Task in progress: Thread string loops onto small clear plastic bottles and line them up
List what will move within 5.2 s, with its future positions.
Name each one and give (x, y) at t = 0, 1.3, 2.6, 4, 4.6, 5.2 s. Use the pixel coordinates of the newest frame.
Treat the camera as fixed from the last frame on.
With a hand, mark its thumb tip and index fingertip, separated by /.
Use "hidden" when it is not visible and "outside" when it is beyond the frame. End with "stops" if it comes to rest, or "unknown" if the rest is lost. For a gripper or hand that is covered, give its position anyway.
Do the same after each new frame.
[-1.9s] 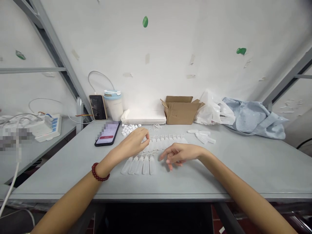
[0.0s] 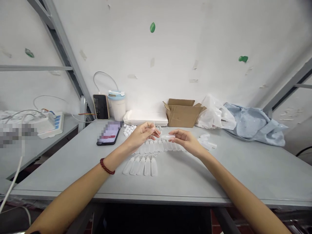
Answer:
small clear plastic bottle: (167, 137) (165, 142) (165, 144) (160, 165) stops
thin white string loop: (156, 128) (155, 134) (162, 135) hidden (157, 155) (157, 155)
left hand: (157, 127)/(155, 130) (163, 139)/(163, 136) (167, 151)/(165, 141) (164, 174)/(156, 166) (151, 132)/(153, 133) (157, 126)/(157, 129)
right hand: (171, 138)/(169, 135) (166, 145)/(164, 141) (166, 143)/(166, 140) (166, 164)/(165, 169) (195, 140)/(193, 140) (211, 137)/(204, 135)

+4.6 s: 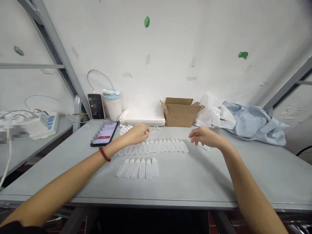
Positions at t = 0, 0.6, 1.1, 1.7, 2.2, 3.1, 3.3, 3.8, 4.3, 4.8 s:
small clear plastic bottle: hidden hidden (203, 137) (166, 136) (163, 141) (161, 141) (161, 140) (164, 143) (162, 167) (161, 166)
thin white string loop: hidden (157, 128) (147, 123) (151, 134) (156, 140) (159, 138) (159, 132) (164, 134) hidden hidden
left hand: (147, 133)/(149, 133) (153, 126)/(154, 129) (148, 122)/(146, 122) (157, 132)/(156, 134) (159, 136)/(160, 140) (160, 139)/(154, 148) (163, 142)/(161, 146) (165, 149)/(169, 136) (166, 179)/(167, 164) (165, 179)/(162, 165)
right hand: (193, 141)/(190, 141) (210, 137)/(203, 134) (207, 138)/(201, 135) (167, 139)/(165, 136) (162, 143)/(161, 141) (159, 147)/(157, 140) (160, 144)/(159, 138) (166, 141)/(162, 137) (172, 164)/(168, 170) (170, 167)/(166, 170)

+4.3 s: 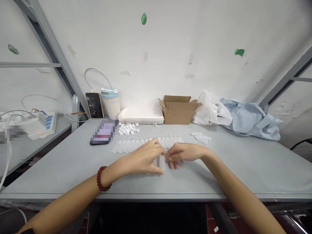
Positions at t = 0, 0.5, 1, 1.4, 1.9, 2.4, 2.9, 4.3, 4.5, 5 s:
small clear plastic bottle: hidden hidden hidden hidden hidden (195, 134) (193, 132) (159, 140) (159, 141) (165, 138)
thin white string loop: hidden hidden hidden hidden hidden (152, 125) (141, 130) (153, 137) (152, 136) (162, 125)
left hand: (165, 174)/(165, 159) (164, 174)/(161, 161) (165, 175)/(161, 160) (155, 140)/(155, 143) (153, 129)/(153, 131) (150, 126)/(149, 128) (146, 132)/(144, 135) (156, 138)/(155, 139) (158, 141)/(156, 139) (159, 141)/(159, 135)
right hand: (171, 160)/(167, 166) (169, 162)/(165, 166) (168, 162)/(165, 165) (182, 143)/(178, 145) (201, 132)/(195, 129) (200, 134)/(194, 131) (196, 134)/(191, 132) (160, 143)/(158, 139) (159, 143)/(159, 138) (164, 134)/(162, 134)

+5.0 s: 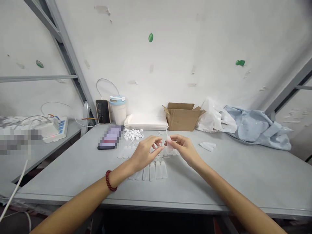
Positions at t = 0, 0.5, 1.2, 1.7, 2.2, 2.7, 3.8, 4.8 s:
small clear plastic bottle: (169, 144) (167, 149) (174, 172) (171, 171) stops
thin white string loop: (167, 132) (167, 140) hidden hidden hidden hidden (169, 157) (169, 157)
left hand: (163, 147)/(163, 141) (170, 157)/(173, 141) (177, 183)/(177, 170) (176, 181)/(175, 171) (174, 180)/(173, 169) (175, 176)/(175, 161) (154, 127)/(155, 130) (151, 132)/(148, 132)
right hand: (168, 141)/(167, 141) (169, 143)/(164, 145) (182, 173)/(179, 173) (180, 175)/(178, 174) (182, 175)/(177, 173) (186, 162)/(183, 161) (206, 148)/(202, 142) (201, 144)/(202, 144)

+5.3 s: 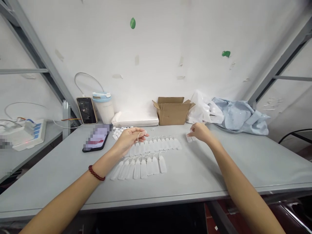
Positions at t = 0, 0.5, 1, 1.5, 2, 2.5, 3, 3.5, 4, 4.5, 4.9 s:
small clear plastic bottle: (189, 137) (160, 130) (160, 136) (160, 138) (160, 139) (167, 142) (169, 162) (169, 167) stops
thin white string loop: (140, 135) (150, 131) (152, 134) (153, 134) (158, 131) (168, 127) hidden hidden hidden (164, 154) (164, 154)
left hand: (147, 132)/(146, 133) (155, 130)/(153, 132) (157, 134)/(159, 134) (161, 138)/(162, 137) (159, 138)/(159, 138) (168, 151)/(171, 137) (170, 171)/(171, 158) (170, 174)/(170, 167) (170, 172)/(168, 165) (160, 153)/(160, 150) (150, 129)/(154, 128)
right hand: (188, 136)/(194, 136) (165, 134)/(162, 129) (160, 140)/(157, 133) (160, 142)/(159, 132) (160, 140)/(158, 138) (168, 140)/(163, 138) (175, 158)/(176, 164) (173, 164)/(175, 165) (174, 162)/(173, 165) (180, 147)/(179, 149) (196, 135)/(198, 133)

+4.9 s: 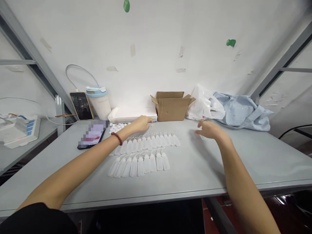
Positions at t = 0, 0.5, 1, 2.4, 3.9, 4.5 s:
small clear plastic bottle: (199, 131) (199, 132) (140, 132) (146, 136) (150, 134) (147, 139)
thin white string loop: hidden (146, 124) (143, 124) (143, 128) (145, 126) (148, 137)
left hand: (149, 125)/(153, 124) (146, 126)/(148, 127) (140, 131)/(144, 131) (146, 133)/(147, 133) unknown
right hand: (196, 132)/(199, 129) (199, 136)/(197, 132) (148, 136)/(144, 131) (152, 140)/(147, 132) (153, 136)/(151, 130) (153, 138)/(148, 136)

